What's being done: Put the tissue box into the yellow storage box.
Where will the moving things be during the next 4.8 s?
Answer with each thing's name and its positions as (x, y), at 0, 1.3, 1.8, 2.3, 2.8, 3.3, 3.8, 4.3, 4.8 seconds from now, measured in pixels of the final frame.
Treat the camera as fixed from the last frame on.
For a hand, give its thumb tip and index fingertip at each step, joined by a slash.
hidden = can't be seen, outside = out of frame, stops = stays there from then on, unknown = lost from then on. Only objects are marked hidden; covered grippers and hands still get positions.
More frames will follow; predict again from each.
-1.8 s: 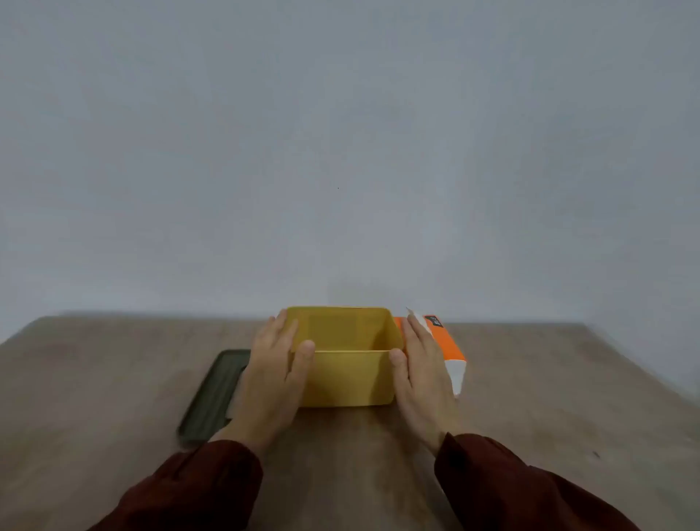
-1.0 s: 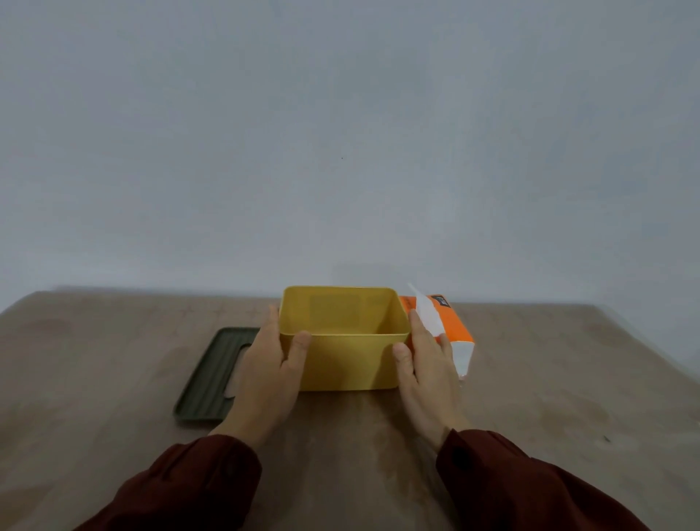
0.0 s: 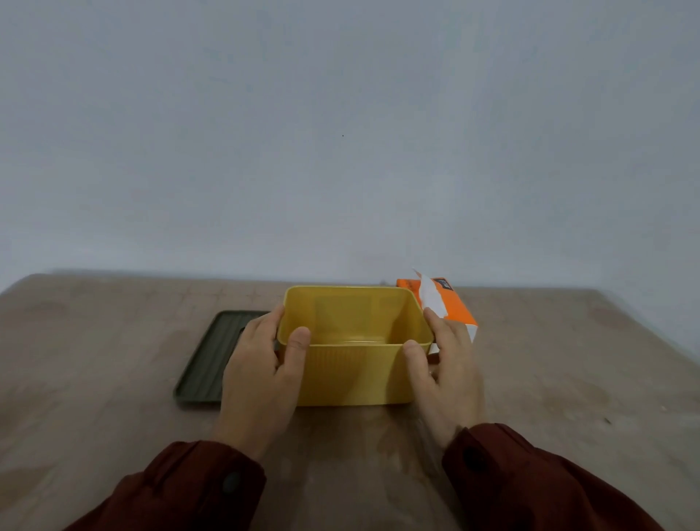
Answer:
yellow storage box: (354, 347) (360, 363) stops
orange tissue pack: (447, 310) (447, 310) (450, 311) (452, 309) (451, 305) (454, 272) (447, 240) (416, 227) (372, 239)
white tissue sheet: (431, 294) (431, 294) (431, 294) (431, 294) (432, 289) (433, 267) (428, 231) (405, 216) (381, 224)
left hand: (302, 323)/(286, 294) (422, 273)/(405, 289) (416, 279)/(403, 290) (413, 277)/(406, 284) (407, 277)/(406, 283) (399, 256)/(411, 262) (395, 211)/(400, 218) (355, 195)/(361, 203) (313, 214)/(323, 215)
right hand: (407, 337)/(422, 301) (456, 330)/(457, 301) (454, 327)/(454, 310) (451, 330)/(454, 329) (452, 326)/(454, 325) (463, 307)/(461, 299) (464, 269)/(462, 259) (447, 252)/(449, 241) (428, 254)/(432, 232)

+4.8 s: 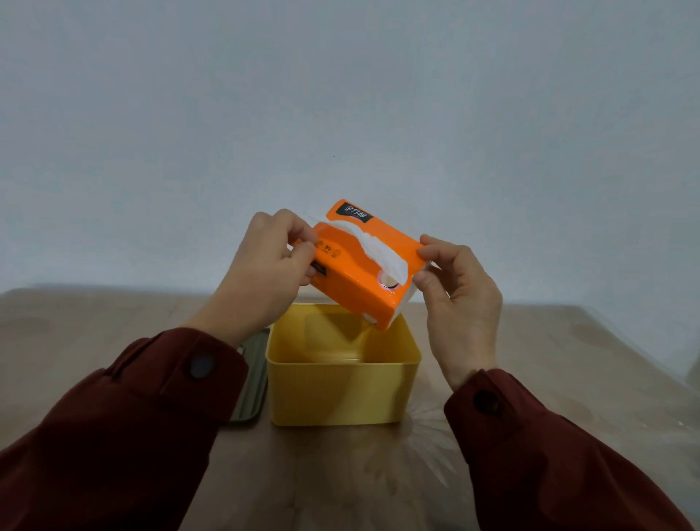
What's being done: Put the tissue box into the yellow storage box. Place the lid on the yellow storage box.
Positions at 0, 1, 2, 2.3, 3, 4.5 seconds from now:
orange tissue pack: (362, 263) (346, 321) (347, 334) (345, 339) (340, 347) (338, 351)
white tissue sheet: (371, 246) (345, 276) (345, 301) (346, 309) (345, 322) (366, 332)
left hand: (305, 233)/(315, 235) (294, 312)/(296, 300) (305, 336)/(306, 323) (310, 340)/(306, 330) (306, 350)/(310, 347) (230, 325)/(238, 324)
right hand: (416, 273)/(420, 253) (399, 291)/(391, 273) (395, 313)/(377, 321) (380, 325)/(375, 330) (373, 337)/(370, 348) (227, 345)/(227, 346)

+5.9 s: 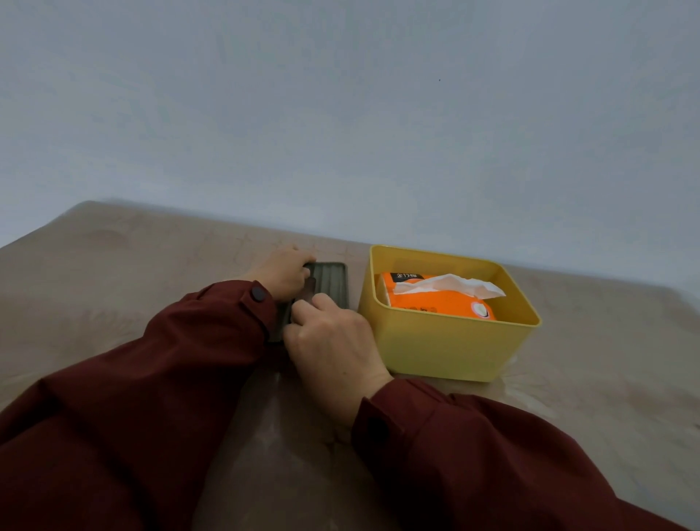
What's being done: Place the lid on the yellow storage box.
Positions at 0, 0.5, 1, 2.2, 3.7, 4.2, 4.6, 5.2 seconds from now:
dark green slotted lid: (322, 287) (323, 278) (316, 274) (425, 245) (489, 290) (472, 287) (465, 280) (458, 279)
left hand: (305, 267)/(314, 255) (304, 262)/(314, 253) (308, 247)/(315, 237) (352, 218)/(335, 243) (382, 270)/(388, 258) (378, 267)/(385, 261) (379, 263)/(384, 254) (380, 260)/(388, 257)
right hand: (297, 335)/(297, 348) (305, 324)/(300, 343) (337, 293)/(330, 306) (467, 269)/(458, 264) (541, 280)/(532, 277) (528, 277)/(515, 261) (523, 274)/(512, 254) (515, 272)/(507, 255)

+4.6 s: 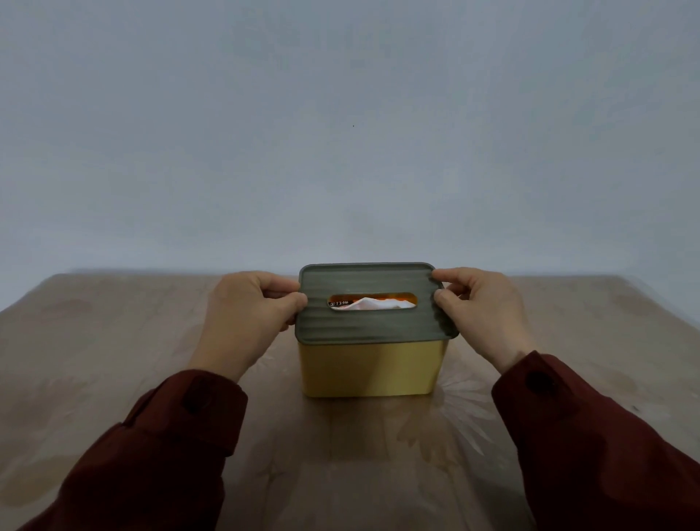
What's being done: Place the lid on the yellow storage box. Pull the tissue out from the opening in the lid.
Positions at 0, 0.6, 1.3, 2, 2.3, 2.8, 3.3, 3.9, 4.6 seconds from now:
left hand: (302, 296)/(306, 288) (303, 293)/(309, 290) (304, 294)/(311, 294) (304, 296)/(311, 294) (303, 297)/(310, 295) (306, 297)/(310, 295) (340, 301)/(344, 293) (347, 300)/(350, 302) (334, 279)/(337, 294)
right hand: (439, 287)/(429, 270) (435, 286)/(429, 271) (438, 288)/(427, 274) (438, 292)/(416, 284) (435, 294)/(420, 288) (436, 289)/(420, 287) (395, 300)/(405, 297) (396, 297)/(397, 305) (404, 279)/(400, 296)

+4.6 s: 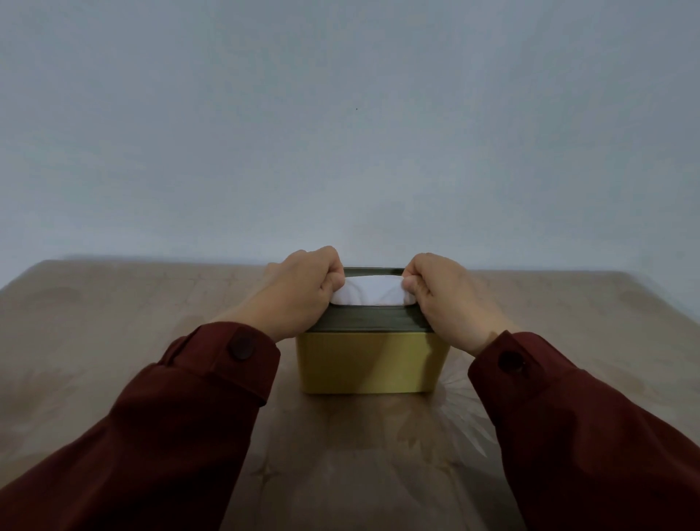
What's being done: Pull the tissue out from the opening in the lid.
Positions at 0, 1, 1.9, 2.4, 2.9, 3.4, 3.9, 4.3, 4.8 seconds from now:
left hand: (334, 271)/(337, 287) (338, 268)/(339, 286) (327, 266)/(309, 235) (294, 276)/(285, 260) (294, 292)/(294, 271) (297, 296)/(318, 278) (300, 299)/(309, 271) (299, 298)/(309, 280) (296, 295)/(314, 276)
right hand: (408, 273)/(404, 290) (408, 272)/(405, 289) (451, 267)/(440, 249) (449, 287)/(433, 265) (444, 299)/(415, 298) (439, 306)/(414, 294) (445, 307)/(434, 274) (446, 307)/(416, 321) (443, 301)/(417, 314)

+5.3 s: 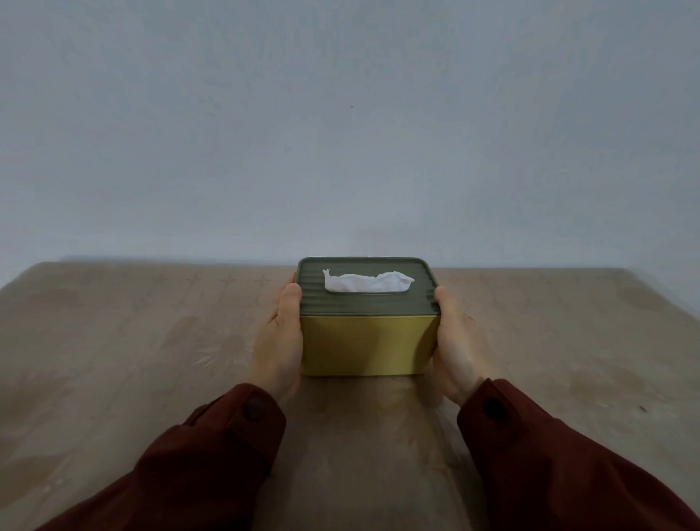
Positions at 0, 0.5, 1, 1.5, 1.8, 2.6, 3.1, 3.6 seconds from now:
yellow storage box: (367, 344) (366, 331) (365, 323) stops
dark green slotted lid: (367, 288) (367, 277) (366, 272) stops
white tissue sheet: (367, 282) (367, 273) (366, 267) stops
left hand: (291, 283)/(314, 268) (295, 274)/(317, 261) (297, 268)/(318, 256) (299, 266)/(318, 254) (299, 266)/(321, 254) (303, 267)/(331, 262) (303, 262)/(306, 262) (303, 259)/(301, 262)
right hand: (432, 290)/(406, 304) (426, 281)/(398, 294) (425, 277)/(396, 286) (422, 276)/(395, 285) (423, 275)/(395, 278) (423, 277)/(404, 277) (432, 267)/(416, 272) (443, 255)/(433, 255)

